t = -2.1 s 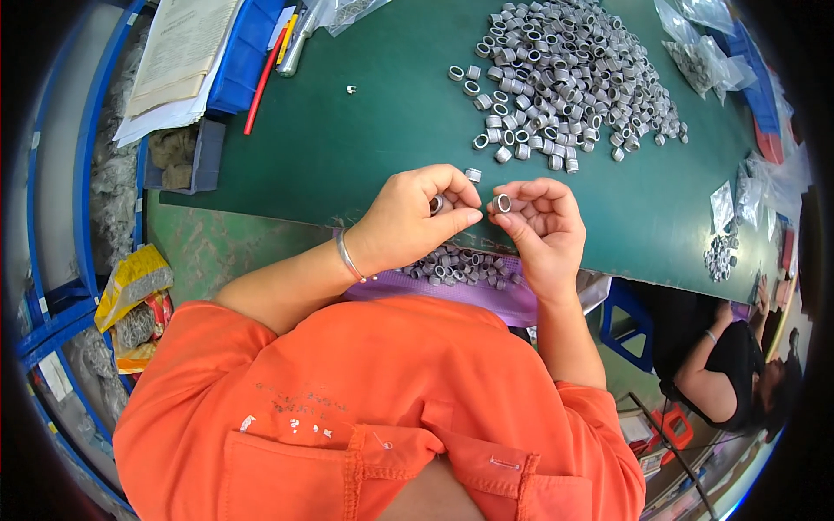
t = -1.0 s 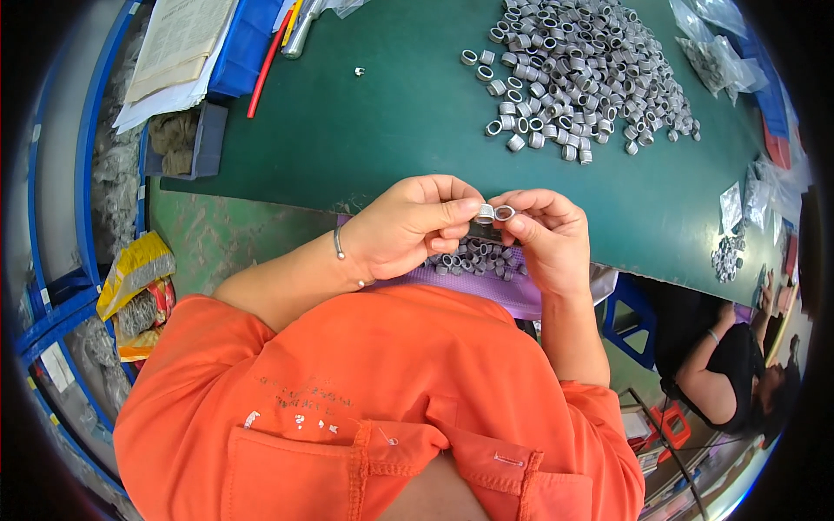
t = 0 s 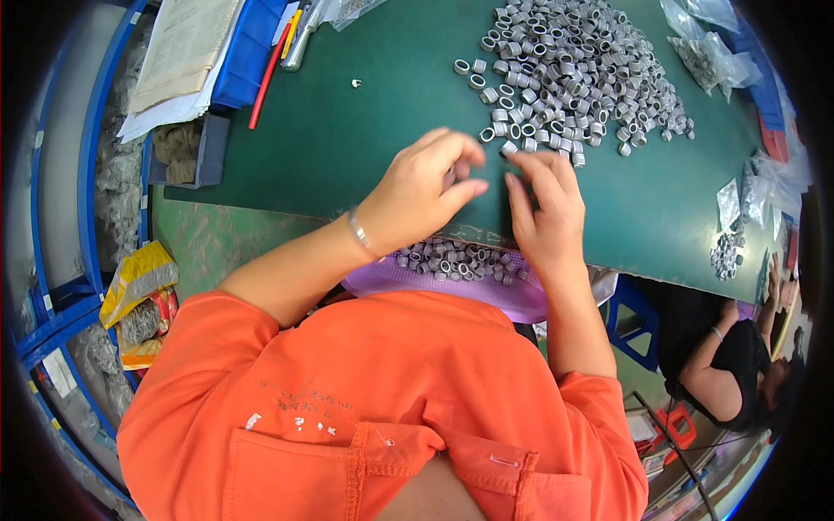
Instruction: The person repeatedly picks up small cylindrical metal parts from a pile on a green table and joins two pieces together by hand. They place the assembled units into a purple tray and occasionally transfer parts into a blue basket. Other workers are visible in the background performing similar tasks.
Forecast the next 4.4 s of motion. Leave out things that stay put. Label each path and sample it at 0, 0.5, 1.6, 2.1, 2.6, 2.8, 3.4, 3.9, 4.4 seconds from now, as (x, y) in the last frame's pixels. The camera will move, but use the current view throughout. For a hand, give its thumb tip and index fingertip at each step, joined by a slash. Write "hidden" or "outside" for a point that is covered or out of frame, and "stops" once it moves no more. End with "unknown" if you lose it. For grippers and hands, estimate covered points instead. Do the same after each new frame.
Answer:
bunch of small metal rings: hidden (462, 155) hidden (460, 181) hidden hidden hidden hidden hidden
small metal ring: (508, 148) (508, 179) hidden hidden hidden hidden hidden hidden hidden
small metal ring: hidden (479, 161) (478, 162) (486, 185) (478, 198) (478, 192) (472, 194) hidden hidden
small metal ring: (529, 145) (529, 145) (529, 145) (516, 184) (519, 218) (479, 258) hidden hidden hidden
left hand: (479, 190)/(473, 172) (473, 171)/(478, 153) (466, 165)/(470, 146) (479, 186)/(485, 172) (471, 192)/(479, 186) (463, 188)/(478, 183) (456, 186)/(471, 179) (443, 179)/(448, 179) (493, 194)/(491, 177)
right hand: (512, 183)/(513, 165) (513, 191)/(529, 172) (528, 206)/(521, 192) (522, 190)/(520, 169) (523, 218)/(519, 202) (509, 250)/(501, 239) (515, 159)/(516, 136) (541, 190)/(540, 179) (531, 214)/(552, 190)

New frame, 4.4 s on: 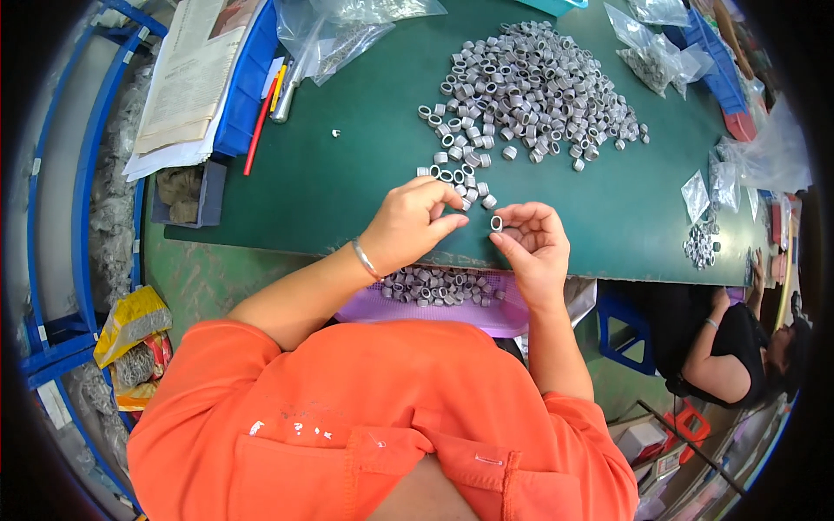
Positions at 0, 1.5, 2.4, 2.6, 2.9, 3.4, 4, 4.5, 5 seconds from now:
bunch of small metal rings: hidden hidden (421, 240) (414, 256) (411, 241) (432, 229) (430, 241) (415, 230) (421, 229)
small metal ring: (465, 203) (451, 226) hidden hidden hidden hidden hidden hidden hidden
small metal ring: hidden (481, 187) (481, 187) (481, 187) (491, 204) (471, 224) (470, 230) hidden hidden
small metal ring: hidden (463, 203) (463, 203) (463, 203) (463, 203) (463, 203) (463, 203) (461, 201) (477, 226)
left hand: (460, 221)/(457, 206) (449, 220)/(456, 217) (457, 250)/(456, 245) (444, 275)/(447, 260) (444, 250)/(442, 246) (467, 231)/(460, 221) (461, 242)/(462, 226) (441, 228)/(439, 222) (446, 230)/(449, 215)
right hand: (497, 234)/(513, 211) (498, 199)/(508, 183) (482, 257)/(483, 252) (493, 209)/(488, 199) (490, 212)/(492, 187) (484, 226)/(476, 209) (477, 242)/(486, 223) (466, 210)/(474, 195) (484, 231)/(481, 217)

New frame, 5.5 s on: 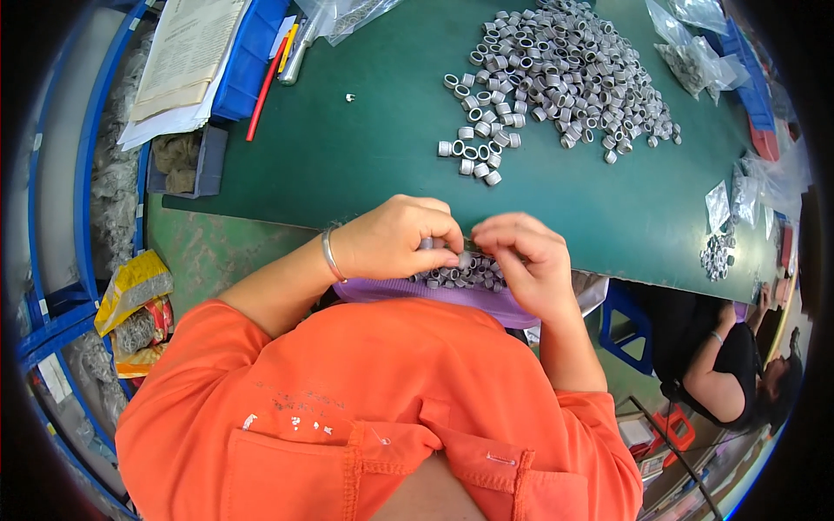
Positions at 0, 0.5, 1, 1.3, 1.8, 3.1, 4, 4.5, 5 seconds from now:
bunch of small metal rings: (426, 244) (424, 222) (422, 201) (421, 189) (424, 201) (421, 205) (426, 174) (426, 182) (425, 190)
small metal ring: (493, 178) (493, 205) hidden hidden hidden hidden hidden hidden hidden
small metal ring: (467, 167) (461, 179) (450, 183) (462, 191) (470, 210) hidden hidden hidden hidden
small metal ring: (481, 169) (481, 169) (481, 169) (487, 175) (487, 213) hidden hidden hidden hidden
small metal ring: (494, 160) (494, 160) (494, 160) (494, 160) (494, 160) (480, 237) hidden hidden hidden
small metal ring: hidden hidden (464, 151) (464, 151) (464, 151) (464, 151) (466, 172) (471, 187) (468, 192)
left hand: (456, 258)/(458, 248) (458, 186)/(458, 171) (445, 187)/(458, 171) (451, 193)/(457, 184) (456, 207)/(467, 200) (456, 227)/(456, 218) (460, 181)/(464, 170) (453, 190)/(470, 185) (460, 195)/(463, 186)
right hand: (495, 238)/(488, 232) (499, 210)/(502, 188) (494, 242)/(479, 237) (494, 184)/(490, 169) (499, 219)/(497, 202) (479, 250)/(483, 230) (514, 183)/(513, 167) (515, 200)/(509, 183) (521, 187)/(525, 174)

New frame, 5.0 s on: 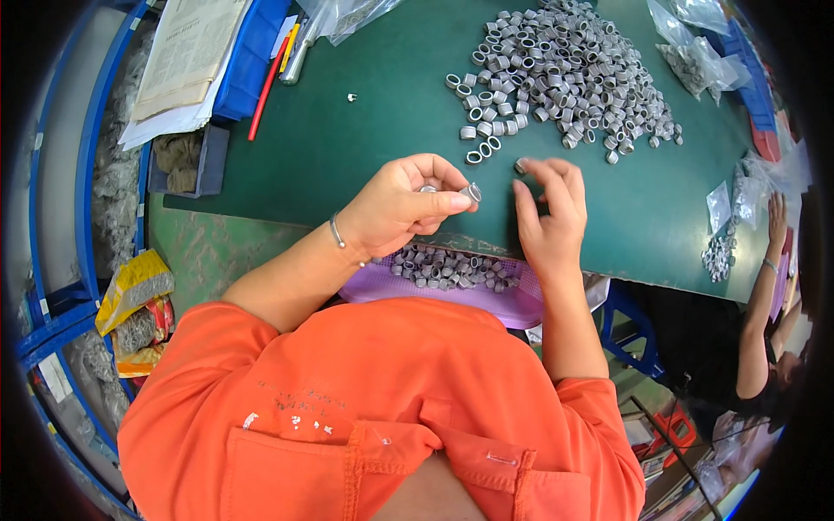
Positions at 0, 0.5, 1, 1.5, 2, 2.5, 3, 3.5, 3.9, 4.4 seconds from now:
bunch of small metal rings: (427, 190) (411, 206) (405, 202) (423, 189) (431, 218) (429, 197) (424, 230) (423, 197) (418, 198) (425, 224)
small metal ring: (470, 193) (460, 186) (439, 186) hidden hidden hidden hidden hidden hidden hidden
small metal ring: (521, 165) (524, 196) (478, 266) hidden hidden hidden hidden hidden hidden hidden
small metal ring: (494, 143) (494, 143) (494, 143) (502, 169) (471, 236) hidden hidden hidden hidden hidden
small metal ring: (485, 150) (485, 150) (485, 150) (485, 150) (485, 150) (491, 180) hidden hidden hidden hidden
small metal ring: (474, 158) (474, 158) (474, 158) (474, 158) (474, 158) (474, 158) (470, 161) (458, 198) (456, 201) hidden
left hand: (462, 195)/(466, 186) (442, 181)/(468, 177) (425, 178)/(452, 180) (453, 194)/(455, 186) (462, 240)/(464, 226) (464, 212)/(459, 203) (448, 256)/(447, 238) (458, 204)/(456, 195) (451, 211)/(450, 194) (449, 244)/(451, 229)
right hand: (523, 187)/(527, 175) (524, 206)/(527, 178) (503, 246)/(497, 236) (499, 178)/(520, 145) (513, 195)/(505, 180) (493, 190)/(497, 166) (481, 167)/(477, 152) (483, 195)/(480, 172) (481, 165)/(473, 145) (524, 189)/(532, 172)

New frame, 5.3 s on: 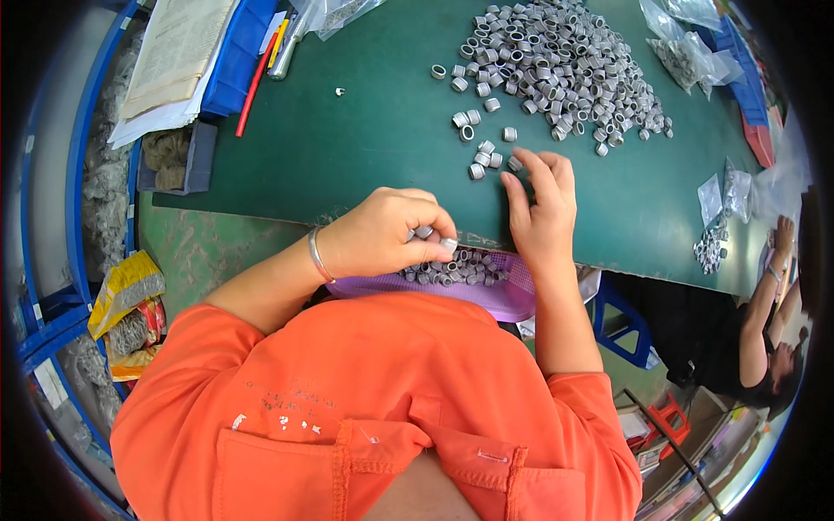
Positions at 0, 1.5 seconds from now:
bunch of small metal rings: (420, 232) (419, 199)
small metal ring: (515, 163) (456, 202)
small metal ring: (509, 134) (493, 188)
left hand: (443, 255)/(448, 237) (452, 214)/(446, 197)
right hand: (516, 176)/(520, 159) (503, 191)/(494, 178)

